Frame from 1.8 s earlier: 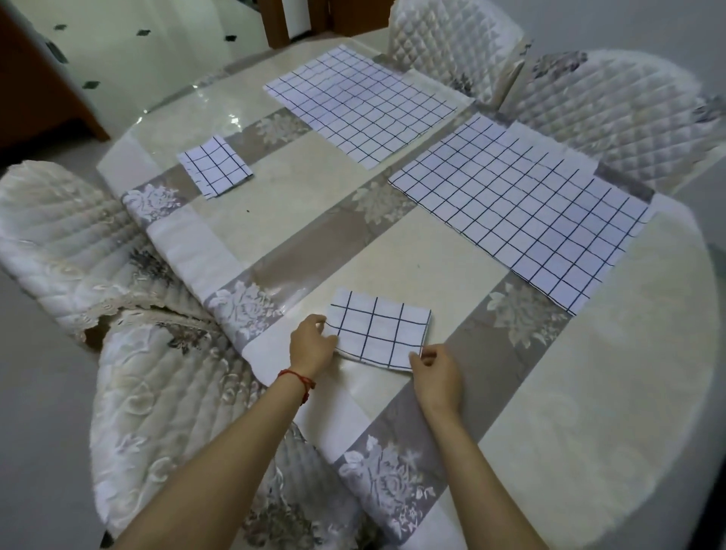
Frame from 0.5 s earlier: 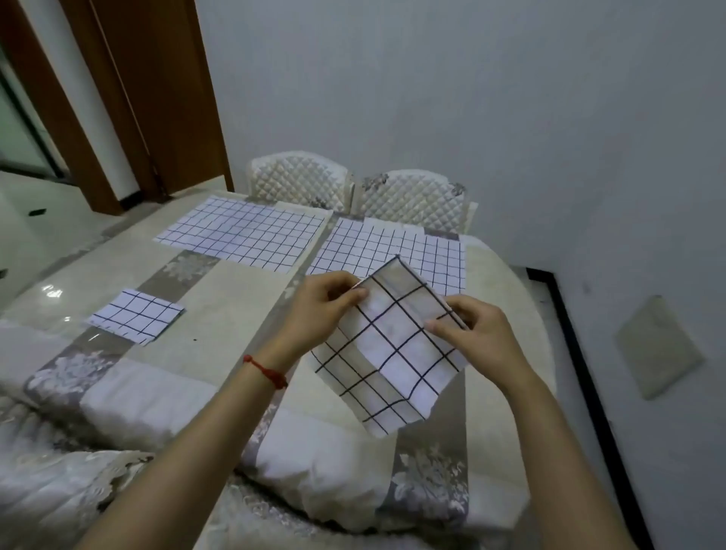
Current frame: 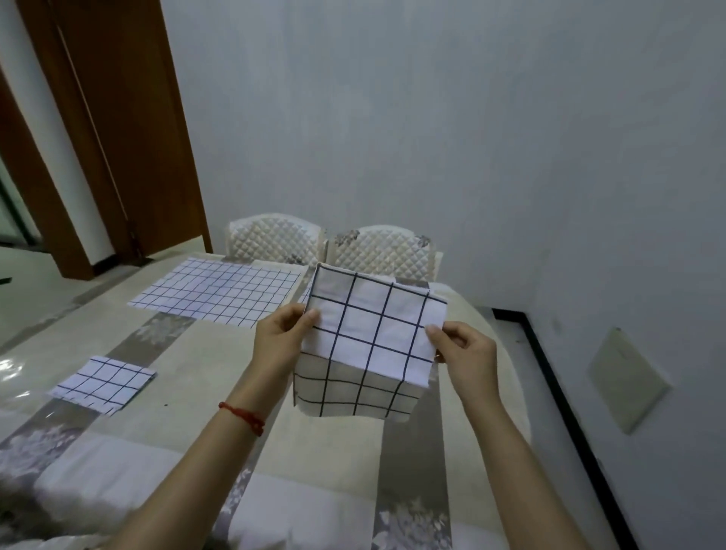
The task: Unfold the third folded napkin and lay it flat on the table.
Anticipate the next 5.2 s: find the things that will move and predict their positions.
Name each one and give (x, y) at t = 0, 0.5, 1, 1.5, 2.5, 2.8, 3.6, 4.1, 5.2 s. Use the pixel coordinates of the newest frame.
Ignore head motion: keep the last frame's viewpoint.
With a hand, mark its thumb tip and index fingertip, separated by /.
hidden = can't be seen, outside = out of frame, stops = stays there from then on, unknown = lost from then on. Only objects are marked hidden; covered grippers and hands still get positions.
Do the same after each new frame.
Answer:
white grid-pattern napkin: (368, 342) (417, 364) (399, 393) (420, 376) (467, 408) (439, 424) (431, 401) (393, 357) (343, 379)
left hand: (318, 309)/(321, 317) (371, 314)/(366, 292) (409, 332)/(388, 344) (393, 300)/(400, 311) (417, 323)/(414, 334) (430, 327)/(433, 337) (360, 325)/(365, 337) (290, 274)/(295, 278) (233, 396)/(236, 402)
right hand: (426, 326)/(426, 337) (420, 320)/(417, 321) (430, 326)/(427, 328) (430, 315)/(427, 317) (438, 328)/(443, 339) (418, 341)/(425, 351) (455, 333)/(462, 335) (459, 288)/(460, 291) (457, 442)/(448, 424)

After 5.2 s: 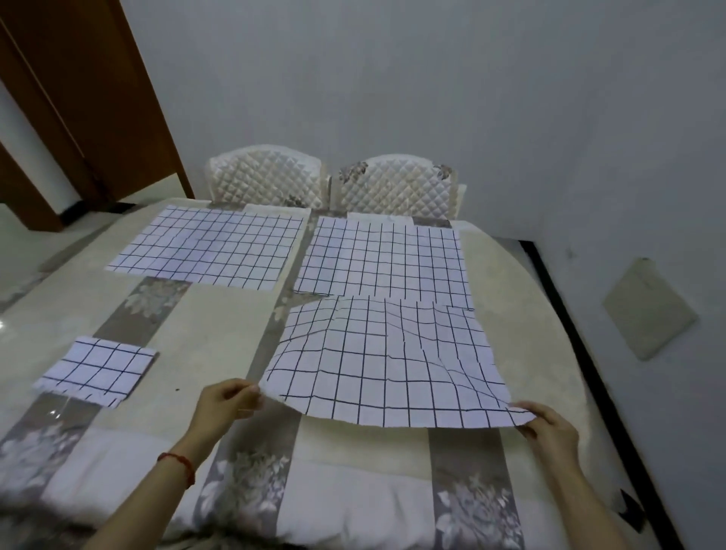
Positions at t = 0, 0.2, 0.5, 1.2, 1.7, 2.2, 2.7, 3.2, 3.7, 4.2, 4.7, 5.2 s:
white grid-pattern napkin: (388, 361) (385, 370) (382, 373) (374, 391) stops
left hand: (256, 387)/(261, 394) (256, 398)/(265, 405) (269, 402)/(267, 410) (258, 432)/(247, 442) (257, 430)/(245, 440) (268, 365)/(259, 384) (290, 318)/(288, 313) (341, 353)/(334, 338) (359, 390)/(347, 372) (362, 390)/(347, 361) (354, 374)/(327, 362) (366, 378)/(353, 356)
right hand: (524, 422)/(515, 403) (519, 426)/(513, 419) (498, 429)/(507, 426) (494, 452)/(502, 453) (428, 412)/(439, 398) (379, 398)/(388, 381) (380, 401)/(388, 376) (381, 400)/(390, 379) (377, 399)/(387, 376) (436, 369)/(457, 356) (406, 391)/(422, 373) (405, 389)/(422, 373)

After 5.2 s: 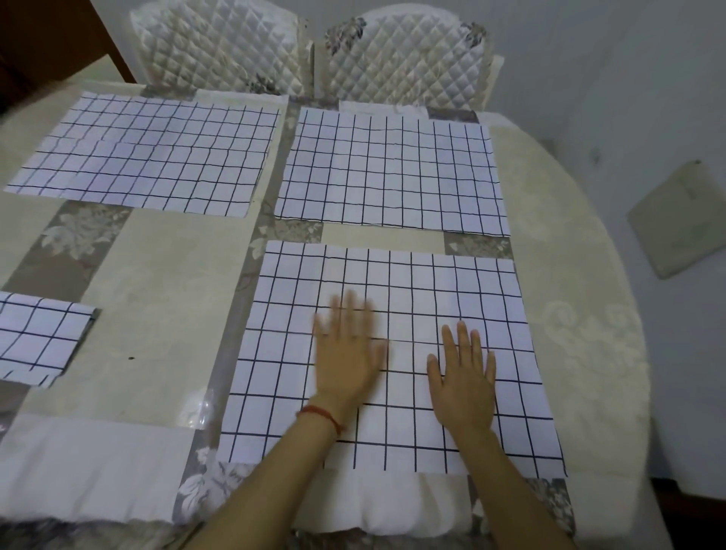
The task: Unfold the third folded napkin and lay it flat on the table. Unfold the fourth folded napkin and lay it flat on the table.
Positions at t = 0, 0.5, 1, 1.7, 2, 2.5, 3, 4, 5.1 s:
white grid-pattern napkin: (41, 337) (41, 337) (41, 337) (54, 335) (61, 343) outside outside outside outside
left hand: (380, 336)/(360, 306) (312, 358)/(283, 330) (231, 383)/(236, 367) outside outside/(1, 274) outside outside outside outside
right hand: (433, 352)/(449, 324) (435, 359)/(449, 325) (298, 378)/(300, 353) (69, 315)/(92, 293) (73, 314)/(85, 309) outside outside outside outside

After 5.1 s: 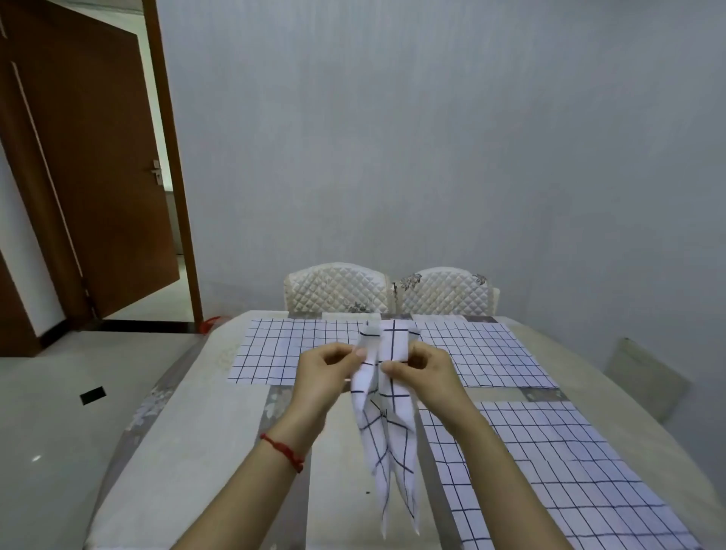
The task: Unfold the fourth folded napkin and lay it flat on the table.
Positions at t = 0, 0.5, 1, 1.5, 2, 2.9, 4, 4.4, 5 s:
white grid-pattern napkin: (386, 414) (374, 383) (431, 440) (420, 450) (375, 408) (341, 422) (303, 475) (300, 475) (297, 482)
left hand: (364, 350)/(366, 359) (264, 343)/(271, 347) (400, 364)/(392, 341) (380, 346)/(385, 344) (282, 306)/(289, 311) (205, 338)/(207, 337) (229, 393)/(224, 390) (260, 455)/(245, 453) (250, 514)/(243, 486)
right hand: (380, 366)/(388, 369) (462, 324)/(469, 343) (407, 349)/(416, 354) (397, 352)/(422, 361) (466, 345)/(458, 332) (479, 364)/(469, 363) (382, 394)/(384, 395) (396, 443)/(394, 447) (373, 502)/(387, 488)

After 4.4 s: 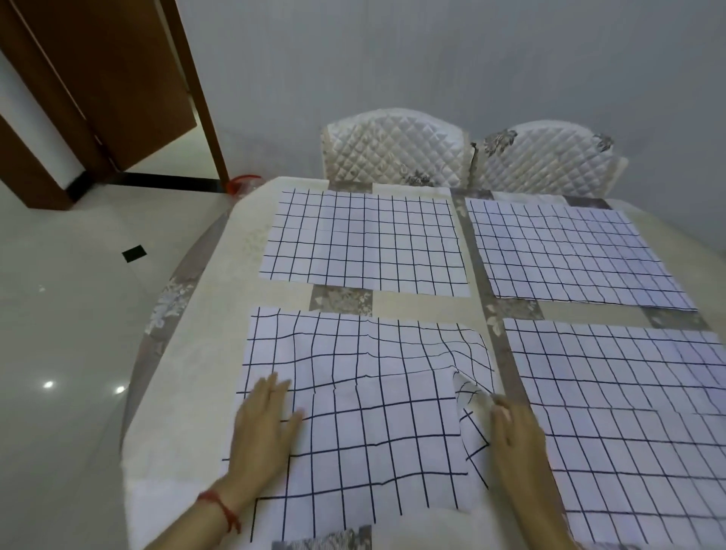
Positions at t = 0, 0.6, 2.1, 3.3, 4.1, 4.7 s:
white grid-pattern napkin: (361, 414) (354, 410) (373, 406) stops
left hand: (310, 400)/(289, 379) (302, 449)/(291, 410) (295, 450)/(286, 407) (323, 380)/(304, 345) (351, 334)/(339, 308) (349, 376)/(338, 347)
right hand: (499, 403)/(485, 395) (455, 460)/(465, 429) (425, 405)/(433, 371) (438, 400)/(454, 373) (400, 379)/(408, 350) (433, 385)/(449, 364)

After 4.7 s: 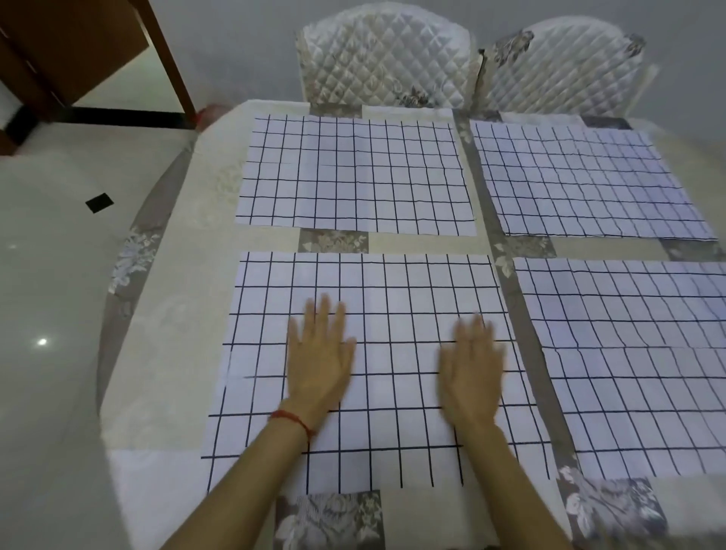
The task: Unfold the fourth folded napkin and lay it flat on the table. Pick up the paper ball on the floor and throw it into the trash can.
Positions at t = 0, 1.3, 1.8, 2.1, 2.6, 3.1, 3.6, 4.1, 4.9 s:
left hand: (349, 335)/(335, 303) outside outside outside outside outside outside outside outside
right hand: (444, 341)/(460, 316) outside outside outside outside outside outside outside outside

